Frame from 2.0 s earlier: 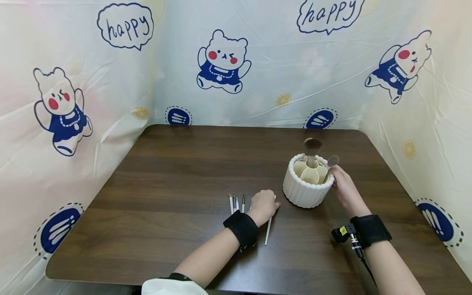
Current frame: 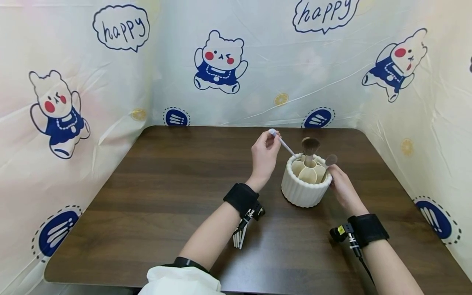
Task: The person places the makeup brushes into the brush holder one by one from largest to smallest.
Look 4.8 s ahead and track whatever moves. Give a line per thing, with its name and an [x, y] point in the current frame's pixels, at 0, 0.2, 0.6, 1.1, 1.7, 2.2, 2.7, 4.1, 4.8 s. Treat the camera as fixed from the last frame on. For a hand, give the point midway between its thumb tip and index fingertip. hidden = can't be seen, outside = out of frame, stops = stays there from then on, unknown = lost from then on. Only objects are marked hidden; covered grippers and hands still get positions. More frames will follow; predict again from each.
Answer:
lavender brush with rounded pale tip: [285, 146] [289, 148] [292, 157] stops
cream brush with gray-brown tip: [235, 238] [235, 238] [235, 238] [235, 238] [235, 238] [235, 238] [235, 238] [224, 213] [218, 193]
left hand: [272, 135] [278, 139] [285, 151] [287, 158] [286, 161] [278, 160] [243, 169] [222, 201] [220, 182]

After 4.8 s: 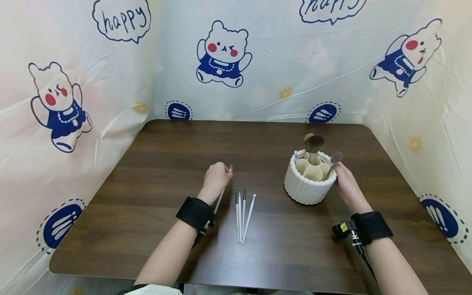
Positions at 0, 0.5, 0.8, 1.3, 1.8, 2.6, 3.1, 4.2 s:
cream brush with gray-brown tip: [222, 193] [240, 164] [262, 149] [284, 136] [291, 146] [299, 154] [301, 155] [302, 157]
left hand: [223, 178] [234, 145] [248, 133] [266, 125] [277, 135] [289, 148] [290, 149] [290, 152]

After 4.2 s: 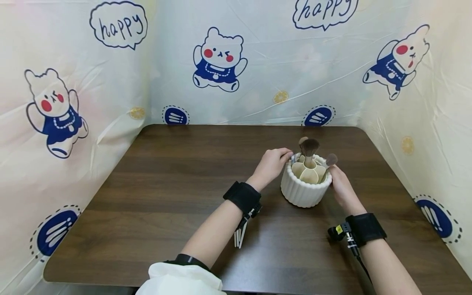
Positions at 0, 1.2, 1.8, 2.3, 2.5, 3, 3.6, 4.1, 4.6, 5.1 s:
cream brush with dark tip: [235, 238] [235, 238] [231, 219] [224, 222] [222, 219] [230, 198] [266, 158] [286, 153] [290, 163] [296, 166]
left hand: [286, 154] [235, 179] [225, 201] [224, 200] [224, 197] [227, 178] [256, 142] [275, 141] [280, 155] [288, 165]

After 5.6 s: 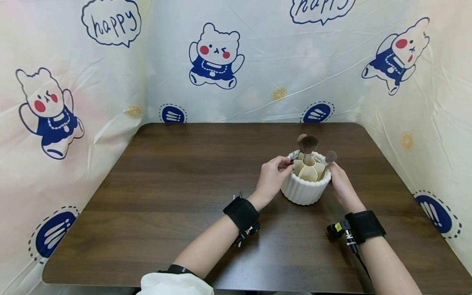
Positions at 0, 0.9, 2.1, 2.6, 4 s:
slim lavender brush with pale tip: hidden hidden [244, 222] [246, 221] [269, 166]
left hand: [287, 164] [275, 172] [244, 200] [246, 203] [254, 147]

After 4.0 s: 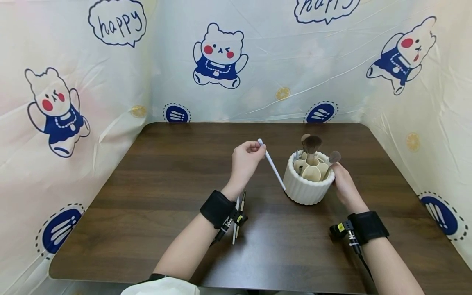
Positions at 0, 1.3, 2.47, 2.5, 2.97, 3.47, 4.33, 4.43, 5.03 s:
slim lavender brush with pale tip: [273, 166] [295, 165] stops
left hand: [258, 146] [286, 159] [294, 169] [294, 169] [281, 165] [284, 167] [285, 173] [284, 172] [281, 172]

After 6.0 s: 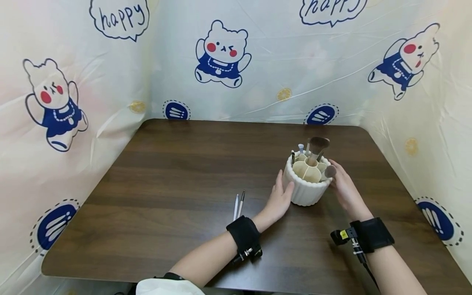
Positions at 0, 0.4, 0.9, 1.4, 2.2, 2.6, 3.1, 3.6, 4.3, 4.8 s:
cream brush with fine dark tip: [241, 205] [241, 205] [241, 205] [241, 205] [241, 205] [241, 205] [241, 205] [239, 219] [248, 209] [268, 159]
left hand: [281, 175] [283, 176] [281, 176] [280, 174] [276, 172] [269, 169] [241, 190] [239, 197] [244, 185] [254, 138]

